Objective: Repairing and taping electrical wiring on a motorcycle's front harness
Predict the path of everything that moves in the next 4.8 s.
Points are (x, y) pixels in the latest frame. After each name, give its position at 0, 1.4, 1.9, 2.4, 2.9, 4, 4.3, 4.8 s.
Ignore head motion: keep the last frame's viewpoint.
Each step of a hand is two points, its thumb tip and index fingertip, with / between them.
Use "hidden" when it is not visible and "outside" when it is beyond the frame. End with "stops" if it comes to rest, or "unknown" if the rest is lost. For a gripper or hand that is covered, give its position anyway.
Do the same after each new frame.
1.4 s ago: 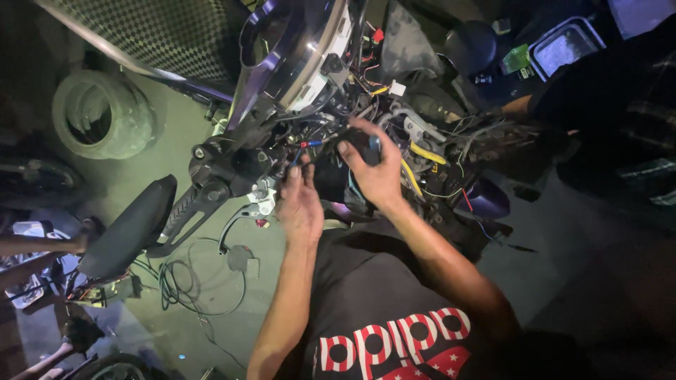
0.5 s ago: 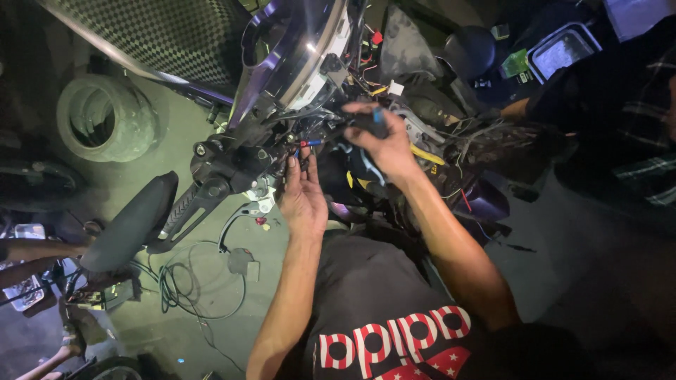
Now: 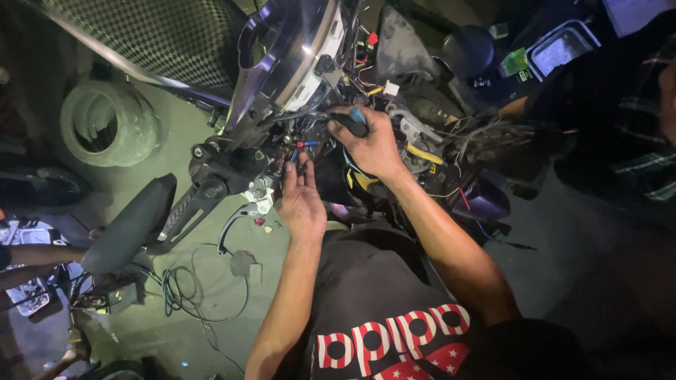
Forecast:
black probe tool with blue cap: (352, 121) (350, 153) (363, 148) (368, 121) (369, 125) (378, 141) (371, 135) (376, 117)
black pouch with light-blue trim: (343, 172) (336, 179) (342, 178) (348, 166) (350, 170) (363, 179) (353, 176) (357, 163)
left hand: (291, 165)/(288, 162) (297, 159)/(290, 161) (298, 147)/(296, 149) (296, 150)/(295, 147) (294, 155)/(292, 151) (298, 157)/(299, 154) (297, 152)/(297, 147) (298, 151)/(300, 145)
right hand: (329, 123)/(330, 114) (328, 156)/(329, 144) (338, 146)/(345, 131) (338, 122)/(345, 122) (343, 124)/(349, 119) (352, 151)/(353, 135) (344, 145)/(350, 128) (349, 114)/(355, 123)

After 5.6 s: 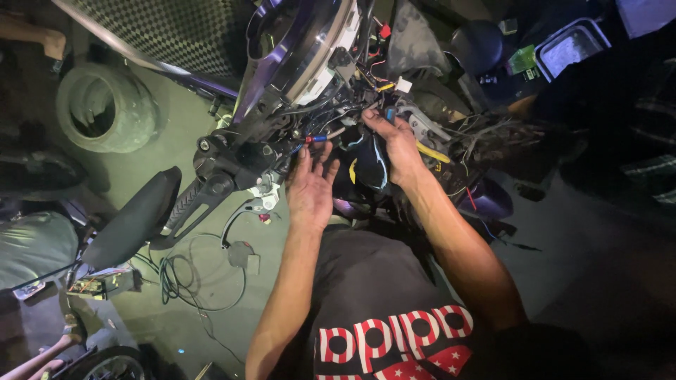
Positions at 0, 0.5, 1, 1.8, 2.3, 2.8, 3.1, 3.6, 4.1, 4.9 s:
black probe tool with blue cap: (386, 113) (375, 123) (374, 119) (371, 122) (367, 121) (367, 121) (367, 122) (366, 123) (340, 150) (333, 146)
black pouch with light-blue trim: (367, 160) (365, 171) (357, 166) (350, 170) (347, 172) (347, 171) (347, 172) (346, 174) (340, 200) (333, 195)
left hand: (304, 151)/(307, 143) (305, 155)/(308, 146) (312, 161)/(306, 155) (303, 160)/(301, 162) (295, 161)/(300, 153) (293, 162)/(300, 154) (293, 164)/(298, 155) (306, 164)/(303, 161) (301, 158)/(298, 158) (301, 160)/(291, 162)
right hand: (359, 111)/(363, 119) (349, 130)/(356, 112) (346, 120)/(354, 121) (345, 122)/(350, 117) (343, 124)/(348, 120) (343, 126)/(347, 120) (343, 125)/(348, 120) (340, 125)/(348, 121) (313, 154)/(317, 150) (307, 158)/(316, 151)

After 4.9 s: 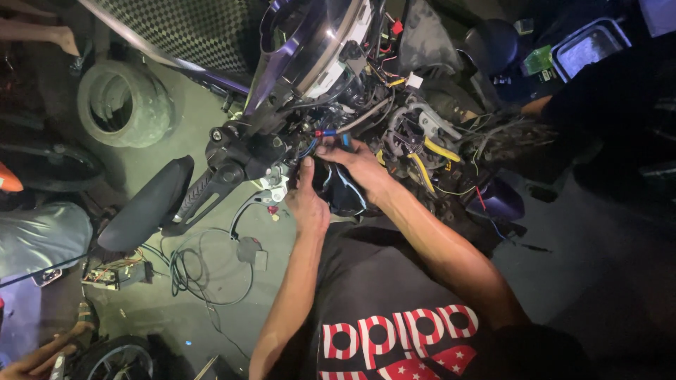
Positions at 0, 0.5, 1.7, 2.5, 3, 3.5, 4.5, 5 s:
black probe tool with blue cap: (342, 141) (417, 200) hidden (357, 158) (349, 152) (349, 151) (348, 148) (348, 145)
black pouch with light-blue trim: (341, 190) (396, 239) hidden (345, 199) (339, 194) stops
bundle of thin coloured wires: (311, 148) (388, 196) hidden hidden (322, 147) (324, 147) (317, 148) (314, 145)
left hand: (310, 154)/(301, 157) (386, 201)/(368, 199) (323, 218)/(329, 193) (333, 174)/(326, 147) (328, 177)/(315, 149) (330, 174)/(321, 144) (311, 140)/(310, 145) (309, 144)/(307, 153)
right hand: (316, 152)/(325, 146) (395, 201)/(397, 198) (399, 195)/(394, 182) (330, 168)/(335, 167) (311, 159)/(319, 148) (325, 155)/(329, 144) stops

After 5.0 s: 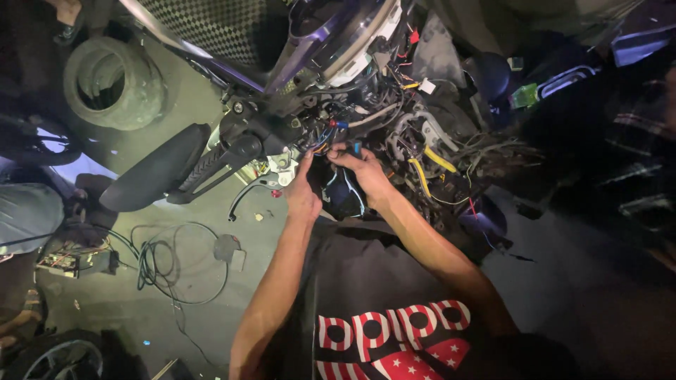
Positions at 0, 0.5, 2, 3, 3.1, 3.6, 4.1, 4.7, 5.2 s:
black probe tool with blue cap: (354, 149) (356, 146) (348, 144) (343, 158) (340, 164) (336, 180) (355, 152) (352, 146) (347, 149)
black pouch with light-blue trim: (342, 193) (345, 190) (341, 189) (332, 200) (330, 203) (333, 213) (343, 193) stops
left hand: (316, 143)/(311, 153) (315, 150)/(314, 152) (316, 148)/(314, 156) (322, 146)/(321, 143) (321, 145)/(322, 144) (319, 149)/(322, 145) (317, 149)/(319, 144) stops
right hand: (326, 154)/(332, 149) (328, 152)/(331, 143) (325, 149)/(332, 146) (316, 165)/(326, 155) (317, 170)/(325, 165) (314, 182)/(322, 167) (330, 161)/(332, 144) (327, 150)/(334, 145) (320, 157)/(328, 152)

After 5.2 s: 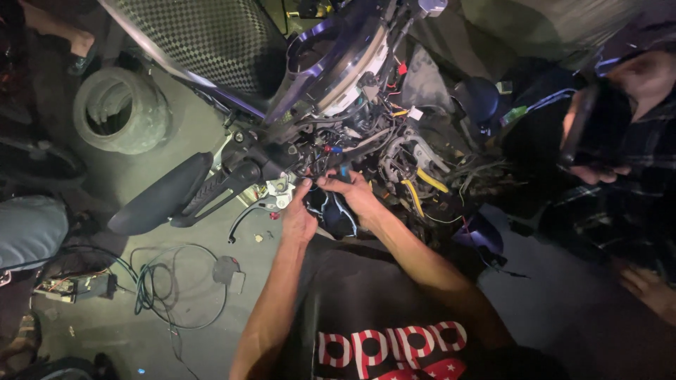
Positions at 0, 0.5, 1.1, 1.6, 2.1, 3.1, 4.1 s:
black probe tool with blue cap: (341, 173) (379, 159) (387, 151) (376, 148) (344, 179) (349, 173) (352, 171)
black pouch with light-blue trim: (335, 214) (349, 193) (351, 186) (345, 185) (336, 215) (339, 215) (340, 211)
left hand: (311, 178)/(311, 170) (314, 177)/(313, 173) (310, 178)/(313, 171) (307, 177)/(311, 170) (308, 171)/(313, 178) (298, 191)/(304, 181) (302, 182)/(309, 174)
right hand: (316, 181)/(324, 176) (352, 155)/(364, 148) (367, 145)/(373, 137) (355, 144)/(364, 135) (320, 184)/(324, 172) (320, 178)/(330, 180) (327, 176)/(332, 175)

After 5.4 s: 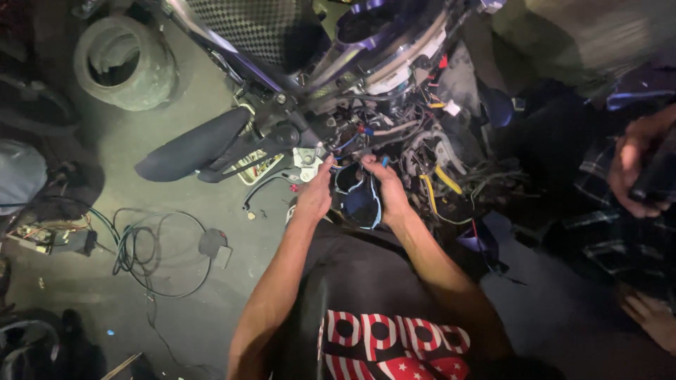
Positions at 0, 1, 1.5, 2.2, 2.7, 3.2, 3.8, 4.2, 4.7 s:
black probe tool with blue cap: (382, 161) (379, 164) (383, 166) (356, 223) (360, 209) (366, 158) (374, 160) (371, 166) (370, 168)
black pouch with light-blue trim: (357, 196) (362, 203) (362, 201) (359, 184) (364, 235) (350, 195) (351, 202) stops
left hand: (334, 154)/(333, 158) (331, 161)/(335, 160) (327, 164)/(333, 157) (335, 155)/(340, 166) (321, 166)/(327, 165) (323, 156)/(325, 170) (321, 164)/(323, 173) (324, 159)/(320, 181) (321, 159)/(318, 179)
right hand: (362, 158)/(363, 160) (359, 173)/(366, 164) (361, 167)/(366, 164) (340, 211)/(340, 207) (342, 224)/(339, 208) (342, 154)/(349, 156) (346, 154)/(348, 155) (344, 163)/(349, 163) (344, 163)/(349, 165)

